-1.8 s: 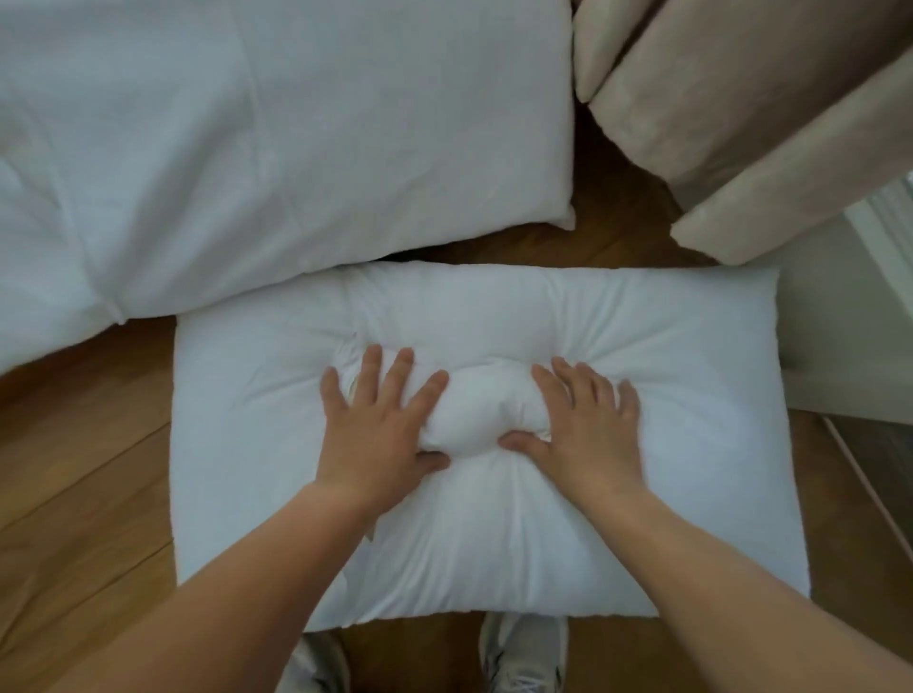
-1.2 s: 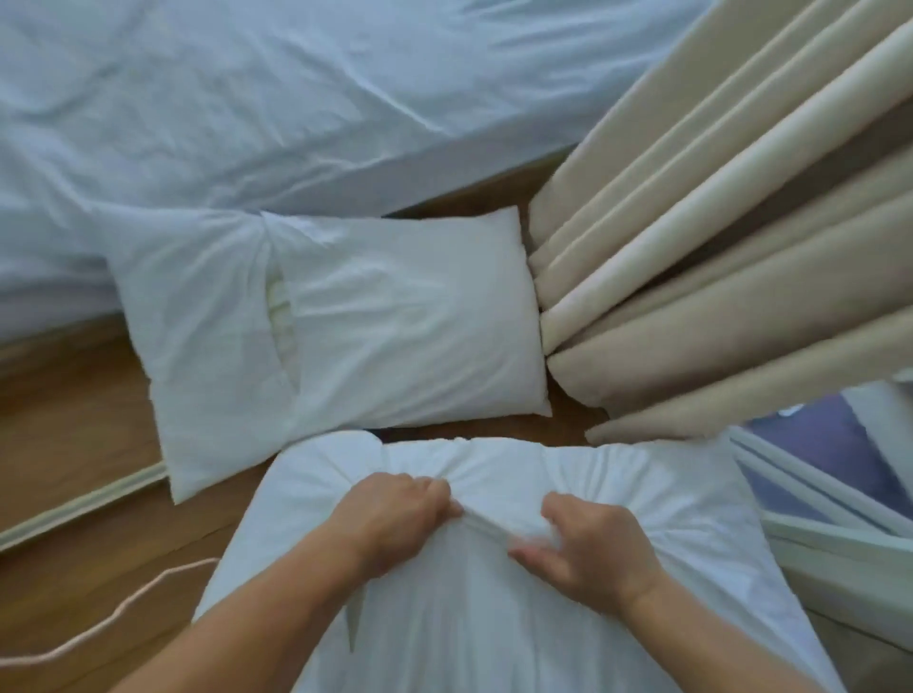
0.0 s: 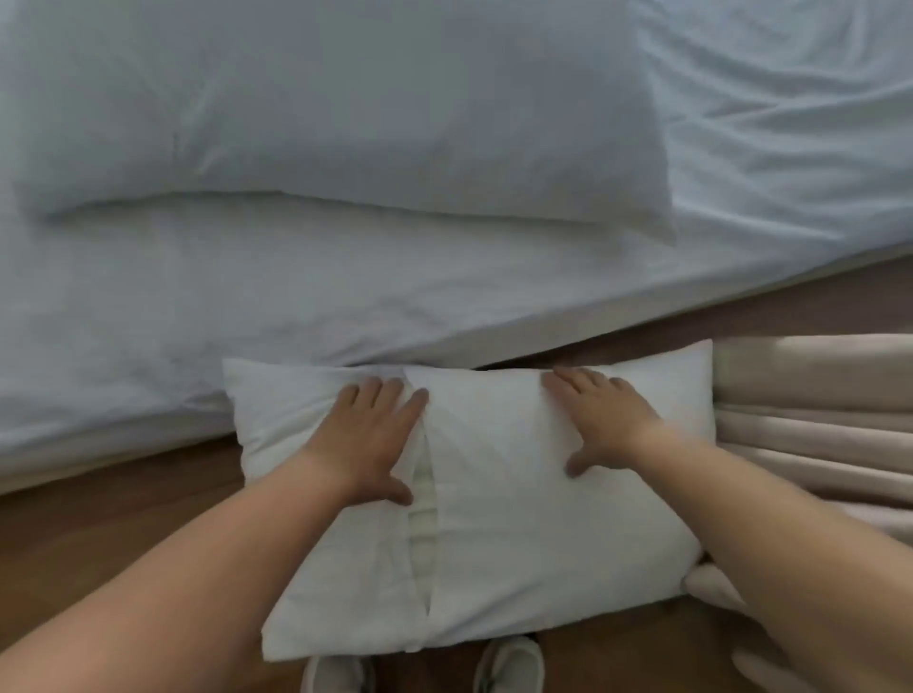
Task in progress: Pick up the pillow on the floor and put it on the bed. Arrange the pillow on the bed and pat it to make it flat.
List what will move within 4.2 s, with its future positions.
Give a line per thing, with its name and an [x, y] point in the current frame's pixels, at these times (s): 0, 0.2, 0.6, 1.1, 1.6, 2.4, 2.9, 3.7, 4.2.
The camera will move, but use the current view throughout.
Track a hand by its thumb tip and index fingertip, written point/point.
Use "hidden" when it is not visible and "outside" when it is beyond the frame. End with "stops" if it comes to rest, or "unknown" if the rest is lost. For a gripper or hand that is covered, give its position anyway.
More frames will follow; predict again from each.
white pillow: [342, 93] [342, 93] [342, 93] [342, 93] [342, 93] [378, 69] outside hidden hidden
white pillow: [478, 500] [478, 511] [491, 574] outside outside outside outside outside outside
left hand: [412, 492]/[421, 384] [414, 489]/[424, 392] [359, 583]/[389, 539] outside outside [252, 41]/outside outside outside outside
right hand: [563, 471]/[548, 368] [539, 468]/[527, 396] [585, 565]/[575, 520] outside outside [389, 66]/outside outside outside outside

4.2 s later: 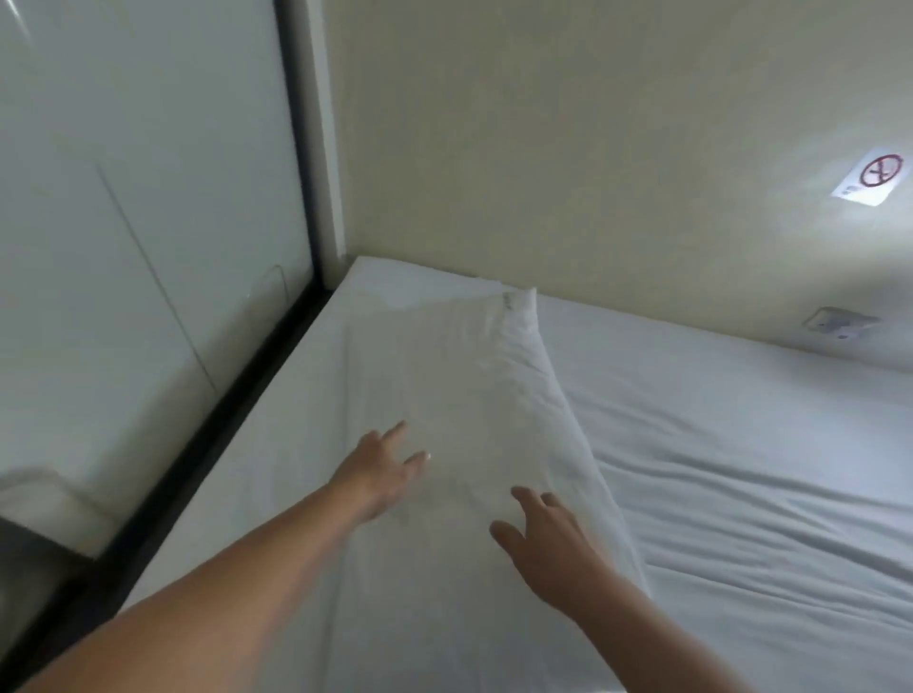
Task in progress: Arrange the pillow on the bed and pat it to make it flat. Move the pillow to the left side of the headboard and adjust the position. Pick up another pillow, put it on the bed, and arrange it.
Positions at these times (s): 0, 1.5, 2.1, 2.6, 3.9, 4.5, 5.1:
white pillow: [456, 472] [377, 401] [385, 400] [390, 409] [369, 518] stops
left hand: [427, 453]/[400, 420] [309, 426]/[249, 433] [283, 429]/[276, 427] [264, 411]/[251, 413] outside outside outside
right hand: [496, 516]/[513, 484] [435, 461]/[454, 483] [456, 445]/[470, 453] [451, 471]/[465, 495] outside outside outside

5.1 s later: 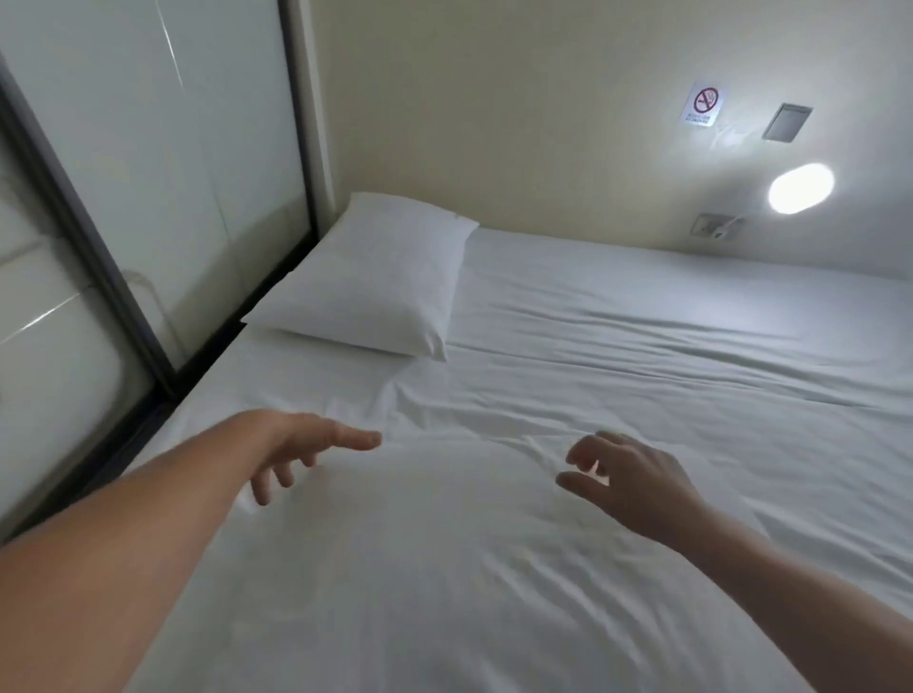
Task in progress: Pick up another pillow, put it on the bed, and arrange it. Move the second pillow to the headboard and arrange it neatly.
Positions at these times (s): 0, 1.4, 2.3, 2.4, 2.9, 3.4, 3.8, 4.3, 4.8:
white pillow: [464, 579] [417, 407] [242, 521] [257, 523] [200, 592] [223, 577] [148, 627] [208, 554] [153, 573]
left hand: [383, 445]/[340, 444] [351, 254]/[359, 258] [140, 496]/[104, 500] [136, 520]/[99, 519] [103, 558]/[38, 587] [23, 634]/outside [119, 551]/[81, 506] [101, 642]/[81, 607] outside
right hand: [559, 474]/[571, 464] [436, 306]/[448, 345] [334, 572]/[343, 610] [353, 551]/[385, 571] [280, 486]/[333, 440] [319, 534]/[372, 554] [183, 549]/[221, 468] [266, 537]/[306, 476] [241, 543]/[323, 487]

